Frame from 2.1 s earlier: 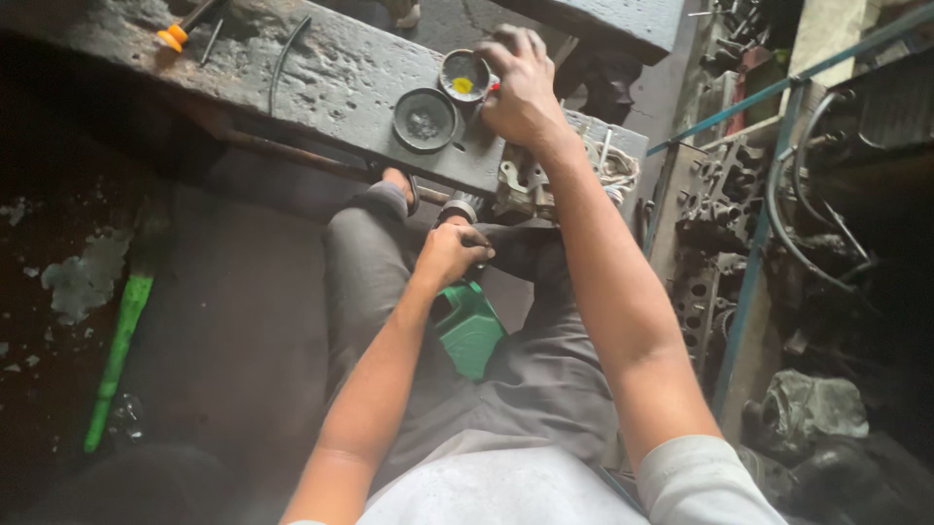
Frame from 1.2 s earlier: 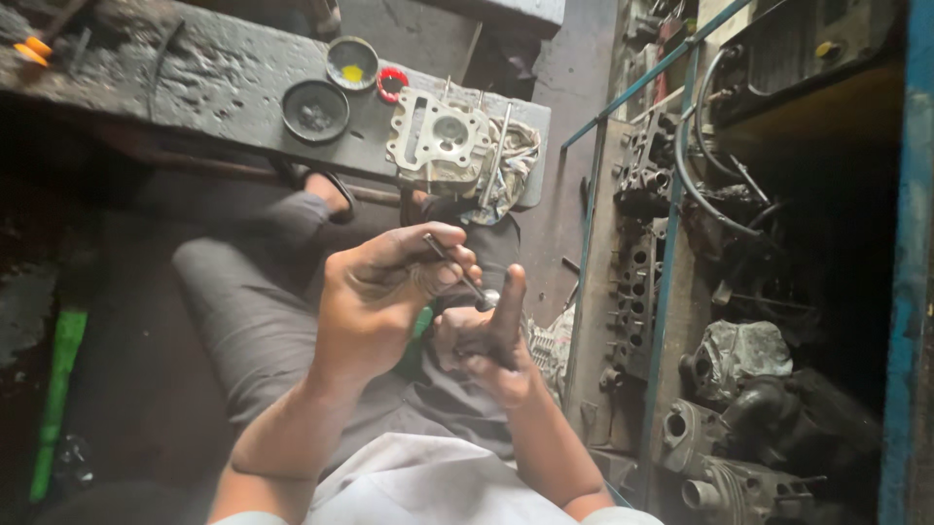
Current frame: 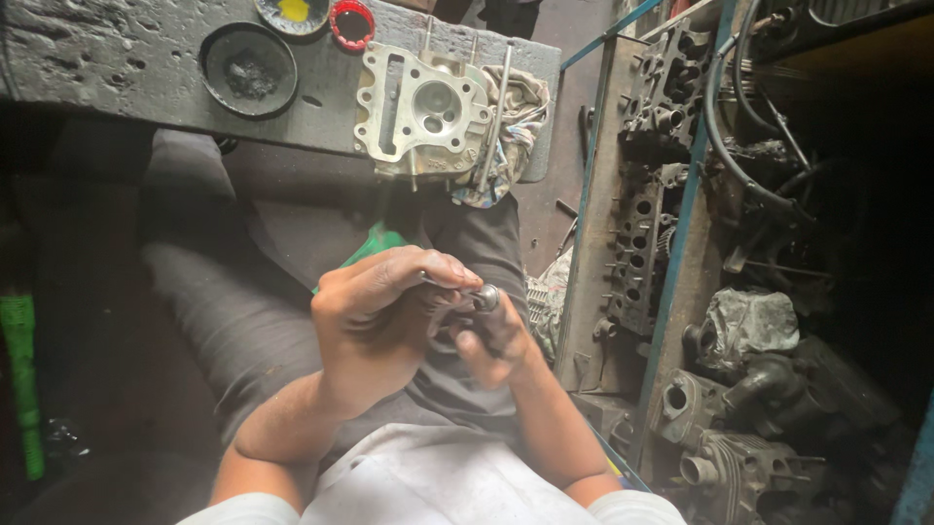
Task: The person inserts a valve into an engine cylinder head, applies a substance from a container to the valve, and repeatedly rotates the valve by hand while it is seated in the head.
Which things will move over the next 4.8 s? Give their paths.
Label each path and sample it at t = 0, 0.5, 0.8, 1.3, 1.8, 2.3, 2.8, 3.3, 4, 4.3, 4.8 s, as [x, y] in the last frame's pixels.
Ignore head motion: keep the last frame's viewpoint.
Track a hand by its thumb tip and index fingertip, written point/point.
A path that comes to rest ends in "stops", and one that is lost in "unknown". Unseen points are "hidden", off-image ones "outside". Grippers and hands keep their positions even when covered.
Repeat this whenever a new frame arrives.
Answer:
metal engine valve: [461, 290] [465, 287] [463, 284] [462, 283] [473, 280] [464, 278] [441, 264] [286, 212] [274, 207] [276, 205] [382, 203]
left hand: [457, 280]/[460, 271] [446, 280]/[462, 268] [445, 279]/[461, 263] [450, 277]/[456, 260] [462, 277]/[461, 255] [464, 278]/[454, 251] [441, 262]/[427, 242] [286, 197]/[268, 199] [265, 191]/[246, 197] [269, 191]/[250, 196] [372, 198]/[351, 164]
right hand: [469, 335]/[509, 285] [475, 319]/[518, 281] [480, 316]/[512, 268] [465, 318]/[495, 292] [483, 314]/[518, 288] [477, 311]/[507, 296] [489, 271]/[479, 229] [401, 11]/[408, 30] [399, 14]/[411, 23] [400, 19]/[408, 23] [545, 217]/[471, 192]

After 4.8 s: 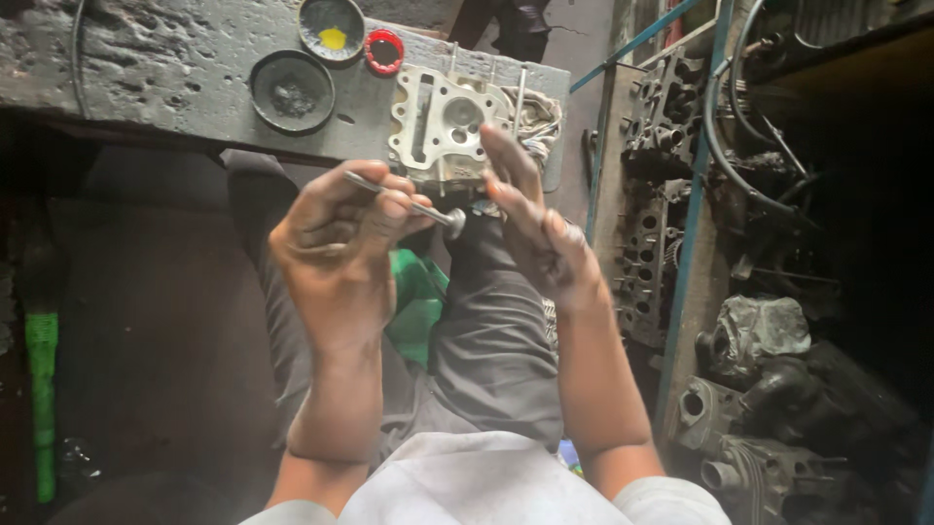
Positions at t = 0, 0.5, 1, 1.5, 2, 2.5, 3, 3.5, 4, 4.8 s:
metal engine valve: [407, 201] [458, 229] [458, 226] [459, 225] [452, 223] [430, 214] [429, 206] [420, 203] [446, 203] [502, 130]
dirty crumpled rag: [540, 128] [540, 128] [540, 128] [540, 128] [540, 128] [540, 128] [521, 144] [510, 144] [508, 126] [508, 126]
left hand: [398, 196]/[379, 165] [445, 226]/[440, 194] [448, 227]/[443, 200] [448, 227]/[451, 207] [445, 224]/[438, 206] [418, 211]/[412, 195] [420, 200]/[415, 185] [411, 201]/[404, 184] [438, 205]/[417, 192] [408, 202]/[366, 179]
right hand: [556, 213]/[489, 189] [560, 253]/[520, 238] [552, 243]/[511, 225] [551, 241]/[509, 220] [512, 272]/[499, 201] [526, 181]/[558, 125] [509, 156]/[510, 144] [504, 145]/[514, 145] [533, 216]/[527, 161] [495, 145]/[527, 126]

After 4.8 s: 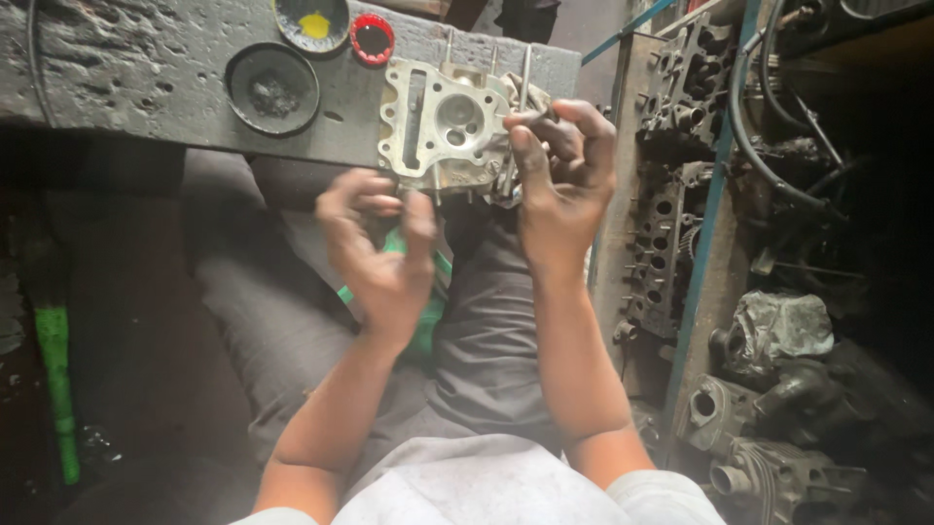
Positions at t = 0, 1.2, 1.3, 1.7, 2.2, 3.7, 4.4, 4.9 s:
metal engine valve: [522, 118] [460, 120] [457, 134] [452, 131] [452, 131] hidden hidden hidden
thin gray lapping tube: [522, 95] [522, 95] [522, 95] [522, 95] [526, 88] [409, 252] [430, 258] hidden
left hand: [418, 200]/[371, 177] [418, 166]/[419, 158] [419, 172]/[431, 162] [417, 160]/[427, 161] [364, 255]/[349, 251] [465, 192]/[450, 153] [462, 194]/[454, 158] [474, 205]/[455, 139]
right hand: [515, 135]/[552, 113] [465, 177]/[474, 118] [457, 179]/[461, 129] [452, 166]/[459, 126] [513, 92]/[525, 102] [428, 205]/[432, 171] [433, 207]/[430, 186] [421, 182]/[413, 180]

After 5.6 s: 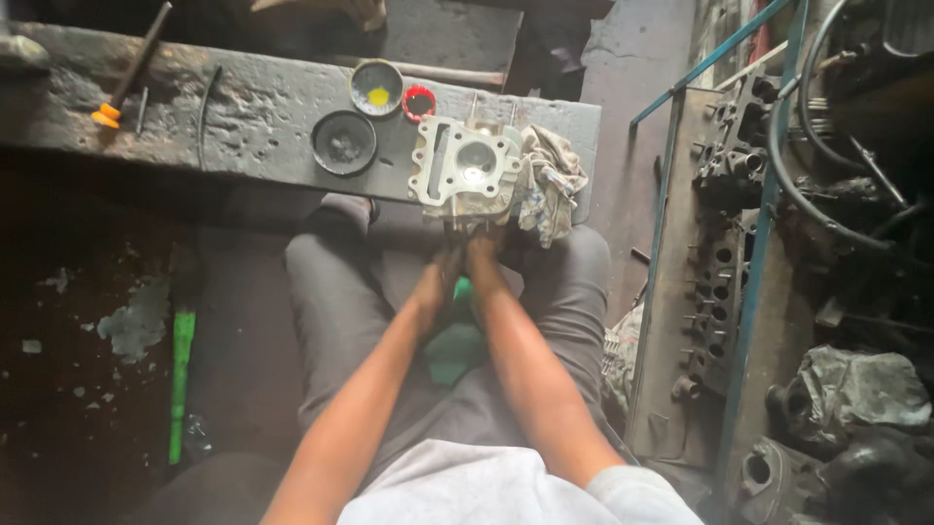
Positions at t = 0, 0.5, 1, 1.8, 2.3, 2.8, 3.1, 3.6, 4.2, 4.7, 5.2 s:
metal engine valve: [474, 176] [471, 181] [458, 195] [470, 188] [469, 191] [473, 184] [470, 192] [465, 191] [473, 191] [469, 193] [466, 199]
left hand: [447, 255]/[463, 250] [447, 238]/[457, 244] [434, 245]/[438, 266] [443, 242]/[446, 262] [448, 250]/[455, 256] [443, 257]/[462, 250] [456, 262]/[453, 252] [440, 247]/[446, 253] [441, 270]/[461, 268] [452, 274]/[464, 268] [439, 255]/[445, 258]
right hand: [487, 217]/[472, 215] [457, 247]/[445, 245] [438, 271]/[428, 268] [441, 266]/[434, 263] [441, 265]/[434, 261] [464, 235]/[458, 233] [435, 281]/[430, 276] [442, 260]/[438, 256] [477, 216]/[473, 213] [465, 233]/[462, 228] [435, 272]/[432, 266]

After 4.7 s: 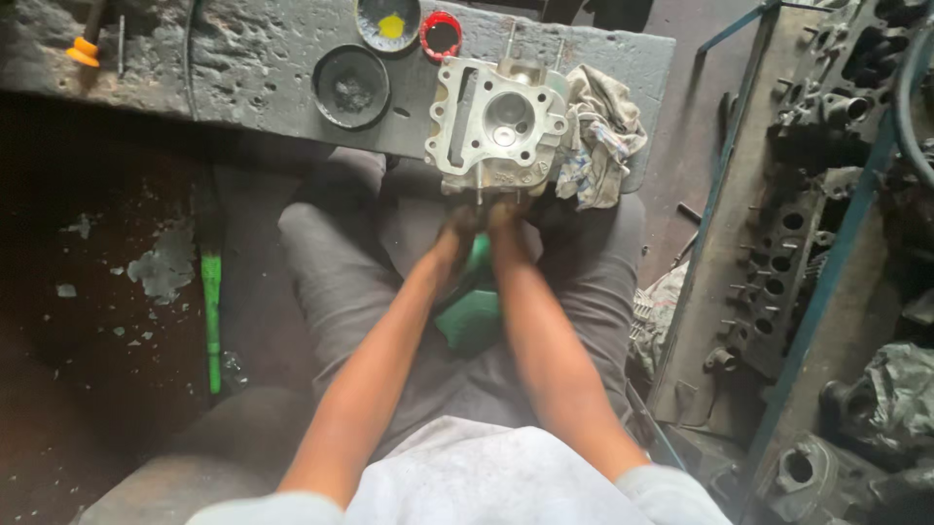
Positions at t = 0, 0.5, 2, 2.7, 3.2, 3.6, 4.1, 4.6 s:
metal engine valve: [505, 136] [501, 142] [512, 134] [515, 119] [502, 127] stops
thin gray lapping tube: hidden hidden hidden [499, 210] [507, 228] [505, 223] hidden hidden
left hand: [481, 230]/[495, 221] [469, 205]/[475, 206] [472, 198]/[486, 191] [472, 246]/[485, 235] [518, 192]/[478, 116] [523, 194]/[479, 119] [520, 201]/[478, 132] [436, 149]/[349, 88]
right hand: [499, 180]/[496, 173] [462, 225]/[460, 217] [479, 210]/[479, 200] [512, 175]/[513, 166] [491, 226]/[492, 203] [484, 218]/[477, 219] [481, 206]/[481, 213] [487, 212]/[487, 196]

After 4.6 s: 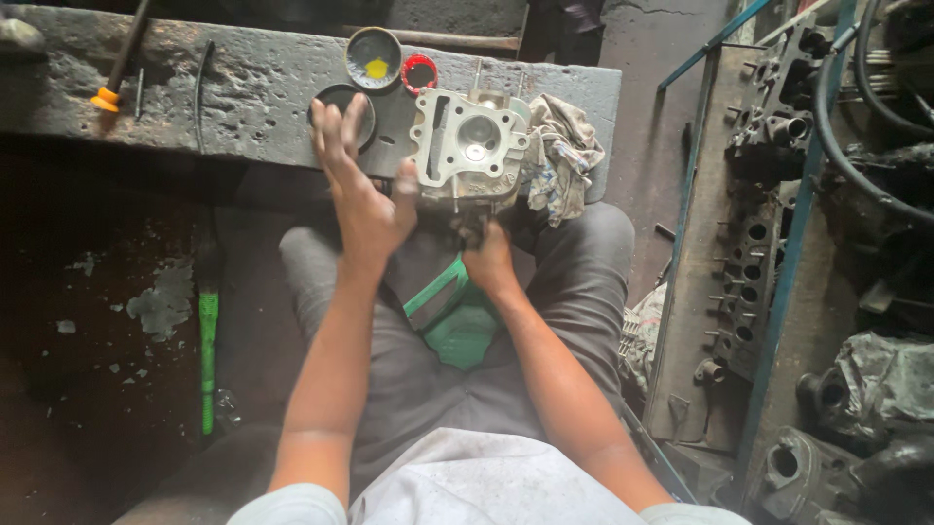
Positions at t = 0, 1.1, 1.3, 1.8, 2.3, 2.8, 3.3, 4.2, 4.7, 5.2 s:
left hand: [410, 161]/[336, 110] [368, 72]/[342, 23] [349, 104]/[329, 45] [443, 210]/[399, 138] [463, 203]/[429, 139] [446, 207]/[396, 136] [464, 206]/[434, 148] [568, 187]/[576, 159] [454, 253]/[439, 237] [461, 228]/[463, 218]
right hand: [465, 232]/[464, 218] [451, 230]/[463, 230] [458, 238]/[459, 221] [454, 226]/[468, 223] [462, 236]/[457, 216] [456, 234]/[465, 220] [459, 238]/[456, 224] [448, 235]/[470, 217] [459, 247]/[466, 226] [457, 253]/[459, 246]

